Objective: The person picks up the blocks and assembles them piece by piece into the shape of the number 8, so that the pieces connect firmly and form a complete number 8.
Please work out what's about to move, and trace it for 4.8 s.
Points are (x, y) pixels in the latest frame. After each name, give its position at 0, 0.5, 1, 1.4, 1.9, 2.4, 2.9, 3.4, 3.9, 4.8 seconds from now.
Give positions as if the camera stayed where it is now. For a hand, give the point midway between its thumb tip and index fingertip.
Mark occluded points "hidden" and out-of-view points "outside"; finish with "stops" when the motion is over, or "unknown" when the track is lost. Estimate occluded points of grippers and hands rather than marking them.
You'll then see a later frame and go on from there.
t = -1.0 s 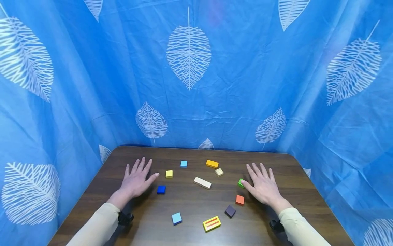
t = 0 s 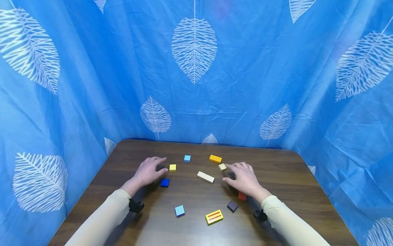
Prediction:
yellow square block: (173, 167) (173, 167) (173, 167) (172, 167) (173, 167) (173, 167) (175, 168) (183, 171) (187, 172) (191, 173)
left hand: (167, 165) (169, 166) (170, 167) (171, 168) (171, 168) (171, 168) (173, 170) (181, 172) (187, 173) (190, 174)
right hand: (226, 173) (217, 180) (213, 182) stops

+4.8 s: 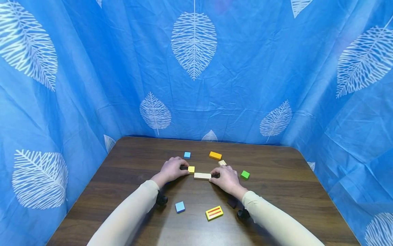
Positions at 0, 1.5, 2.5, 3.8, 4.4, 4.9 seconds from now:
dark blue square block: (165, 180) (165, 180) (165, 180) (165, 180) (168, 180) (176, 182)
left hand: (190, 171) (190, 170) (166, 176) (163, 180) (167, 180) (175, 182)

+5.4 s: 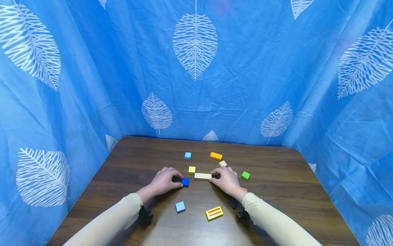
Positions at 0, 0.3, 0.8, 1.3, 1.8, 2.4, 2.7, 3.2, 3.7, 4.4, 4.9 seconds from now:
right hand: (211, 178) (211, 178) (211, 178) (211, 178) (211, 178) (211, 178) (211, 178) (213, 175) (231, 165) (249, 174) (250, 178)

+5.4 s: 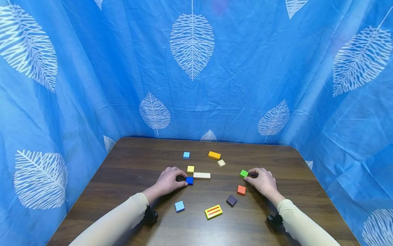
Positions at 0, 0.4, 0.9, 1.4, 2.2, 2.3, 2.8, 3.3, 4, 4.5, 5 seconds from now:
green square block: (244, 174) (244, 174) (244, 174) (237, 170) (216, 170) stops
right hand: (249, 177) (249, 177) (249, 177) (241, 172) (220, 172) (219, 172) stops

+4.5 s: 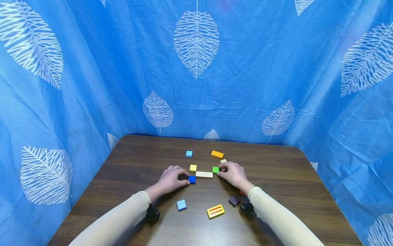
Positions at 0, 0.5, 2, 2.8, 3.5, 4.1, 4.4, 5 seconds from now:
right hand: (219, 172) (219, 172) (245, 182) (248, 191) stops

